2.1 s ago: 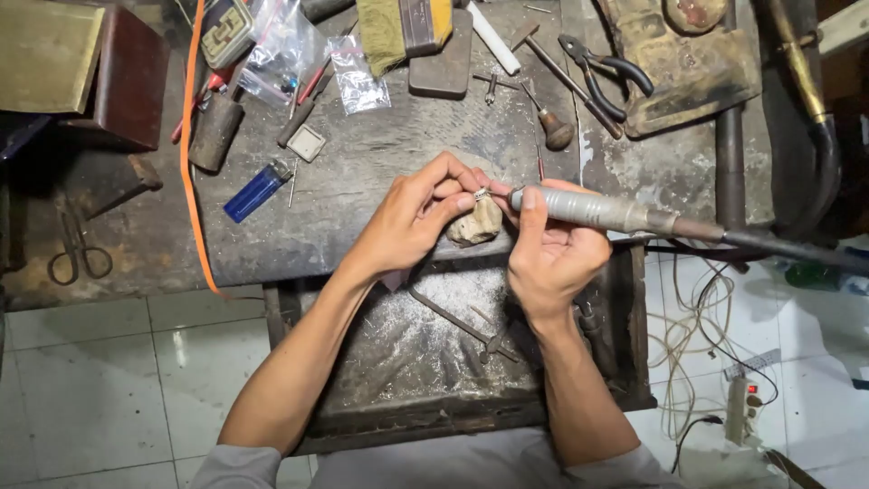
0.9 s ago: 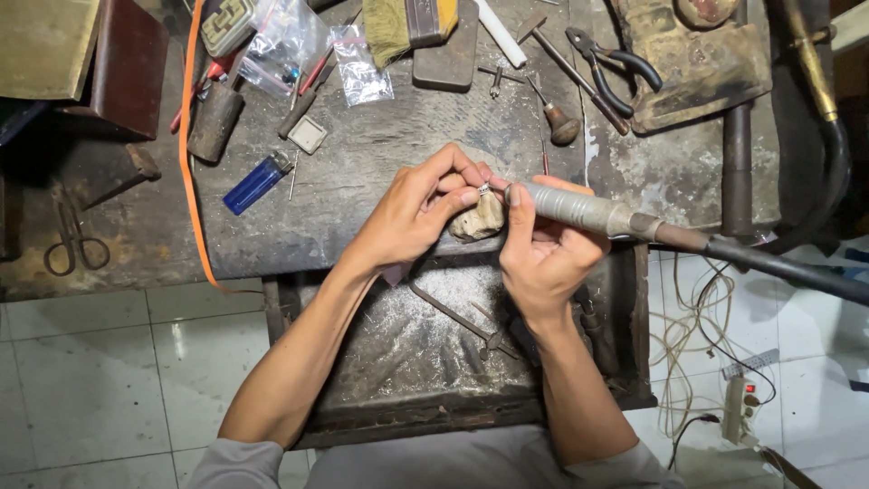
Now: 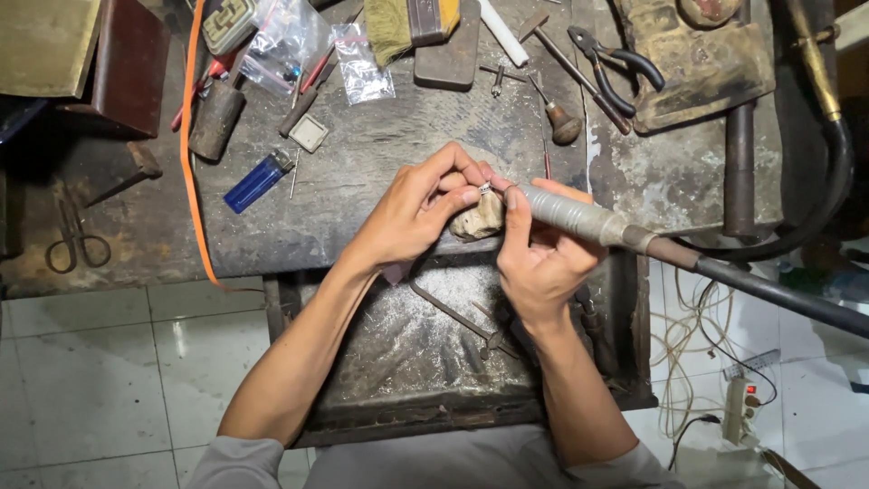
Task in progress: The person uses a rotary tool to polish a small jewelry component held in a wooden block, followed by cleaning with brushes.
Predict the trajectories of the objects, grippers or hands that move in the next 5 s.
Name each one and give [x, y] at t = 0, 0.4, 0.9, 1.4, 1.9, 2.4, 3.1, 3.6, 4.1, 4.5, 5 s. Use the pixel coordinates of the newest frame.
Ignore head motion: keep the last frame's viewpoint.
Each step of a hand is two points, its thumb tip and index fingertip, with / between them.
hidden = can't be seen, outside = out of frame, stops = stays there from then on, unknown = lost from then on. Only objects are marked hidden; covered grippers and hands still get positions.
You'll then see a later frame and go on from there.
small silver ring: [485, 189] [485, 189] [485, 188] [484, 187] [485, 188] [484, 187] [476, 186] [470, 187] [471, 191] [466, 187] [449, 167]
gray rotary tool handpiece with flexible shaft: [584, 220] [587, 222] [595, 213] [591, 207] [586, 209] [607, 216] [612, 214] [612, 215] [610, 215] [606, 213] [598, 80]
left hand: [484, 190]/[488, 182] [485, 190]/[491, 181] [484, 189]/[489, 178] [480, 190]/[484, 182] [484, 190]/[491, 181] [474, 189]/[483, 182] [484, 202]/[476, 166] [484, 200]/[470, 167] [481, 204]/[463, 165] [478, 201]/[455, 150] [431, 158]/[448, 149]
right hand: [518, 191]/[538, 188] [524, 191]/[540, 187] [534, 190]/[545, 183] [521, 186]/[533, 185] [521, 186]/[537, 181] [551, 189]/[557, 183] [552, 190]/[556, 181] [554, 192]/[559, 183] [553, 191]/[557, 183] [550, 192]/[556, 181] [549, 58]/[550, 59]

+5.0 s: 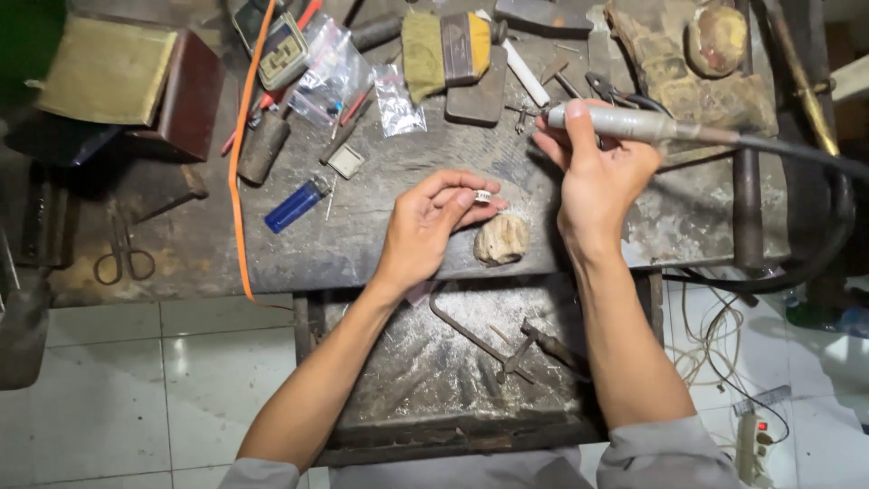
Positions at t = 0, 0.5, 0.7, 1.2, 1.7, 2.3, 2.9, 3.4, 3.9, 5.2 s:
small silver ring: [482, 197] [480, 199] [481, 200] [491, 205] [514, 212] stops
gray rotary tool handpiece with flexible shaft: [622, 124] [618, 93] [619, 95] [634, 218] [626, 228] [621, 232] [618, 239] stops
left hand: [467, 189]/[481, 181] [465, 186]/[488, 180] [467, 188]/[491, 181] [480, 194]/[499, 179] [502, 217]/[514, 204] [505, 221]/[512, 209] [505, 218]/[509, 210] [505, 220]/[508, 211] [512, 224]/[506, 213] [506, 220]/[511, 212]
right hand: [577, 103]/[577, 104] [573, 75]/[583, 76] [575, 78]/[587, 79] [593, 208]/[612, 193] [595, 227]/[603, 205] [564, 223]/[587, 207] [568, 225]/[581, 213] [563, 223]/[573, 212] stops

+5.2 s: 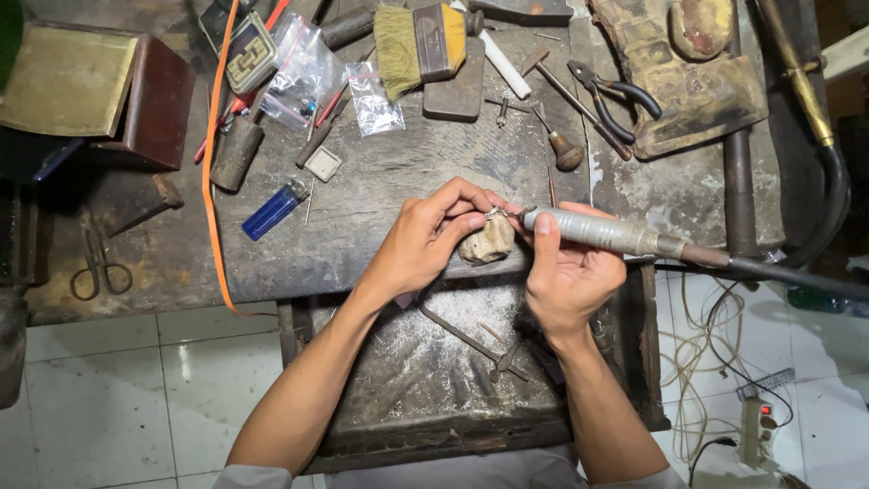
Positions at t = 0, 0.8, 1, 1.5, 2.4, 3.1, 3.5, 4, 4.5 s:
gray rotary tool handpiece with flexible shaft: [600, 232] [597, 235] [600, 233] [601, 230] [599, 232] [629, 161] [614, 112] [629, 146] [602, 231]
right hand: [540, 216]/[555, 202] [533, 219]/[546, 211] [534, 219]/[549, 210] [533, 217]/[547, 211] [526, 218]/[544, 213] [571, 146]/[576, 138] [558, 98]/[562, 99] [577, 129]/[583, 122] [538, 215]/[550, 202]

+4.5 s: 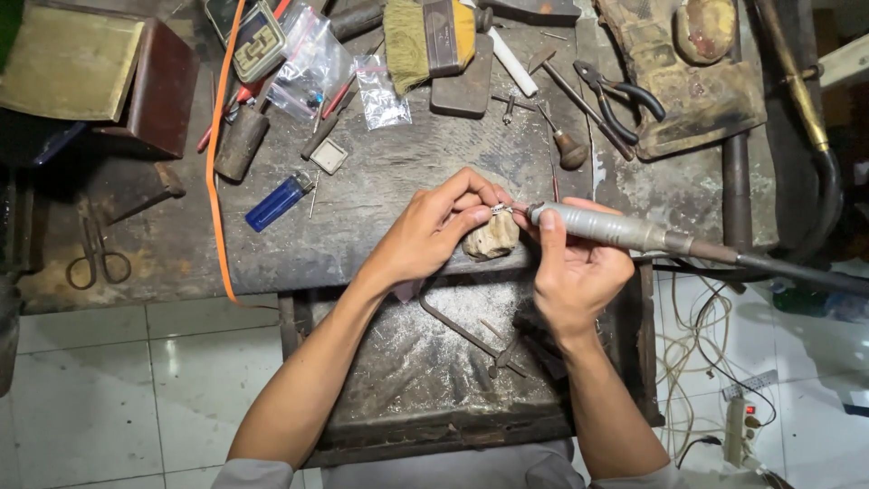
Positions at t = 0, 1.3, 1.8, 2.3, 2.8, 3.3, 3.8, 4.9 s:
gray rotary tool handpiece with flexible shaft: [610, 228] [598, 229] [600, 232] [609, 234] [601, 234] [598, 231] [596, 232] [633, 217]
right hand: [547, 212]/[559, 199] [524, 211]/[547, 207] [532, 210]/[550, 207] [542, 211]/[560, 201] [536, 210]/[557, 206] [532, 212]/[555, 208] [531, 212]/[554, 206] [559, 190]/[576, 181]

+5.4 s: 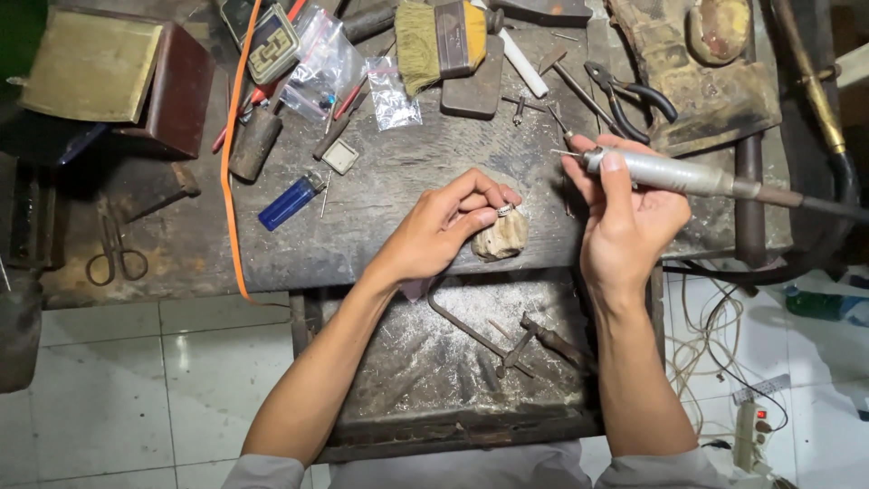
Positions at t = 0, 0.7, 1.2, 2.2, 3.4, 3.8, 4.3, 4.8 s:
gray rotary tool handpiece with flexible shaft: [667, 173] [625, 92] [641, 201] [604, 230] [598, 229] [613, 228] [610, 231] [605, 225]
right hand: [608, 153]/[615, 145] [575, 79]/[587, 76] [581, 182]/[591, 168] [536, 214]/[554, 207] [535, 212]/[555, 209] [551, 213]/[565, 205] [546, 212]/[562, 205] [533, 213]/[556, 209]

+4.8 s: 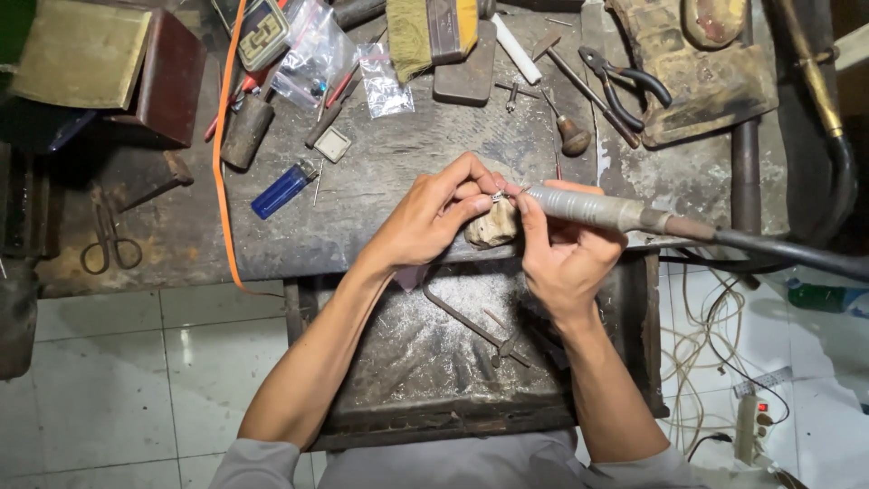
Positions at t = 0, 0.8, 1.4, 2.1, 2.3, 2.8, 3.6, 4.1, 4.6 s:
small silver ring: [498, 197] [495, 196] [497, 196] [499, 194] [497, 195] [488, 192] [486, 188] [478, 193] [465, 191]
gray rotary tool handpiece with flexible shaft: [595, 209] [593, 204] [596, 218] [613, 213] [620, 212] [622, 207] [622, 203] [662, 160] [655, 154]
left hand: [492, 198]/[497, 187] [492, 200]/[498, 189] [496, 200]/[503, 191] [489, 205]/[492, 183] [499, 212]/[488, 186] [498, 207]/[478, 174] [489, 197]/[490, 174] [475, 188]/[480, 173] [462, 186]/[471, 170]
right hand: [524, 197]/[546, 194] [525, 196]/[541, 189] [536, 200]/[553, 193] [540, 200]/[558, 186] [542, 197]/[555, 184] [546, 195]/[557, 181] [557, 191]/[566, 177] [631, 162]/[625, 175] [667, 202]/[705, 174]

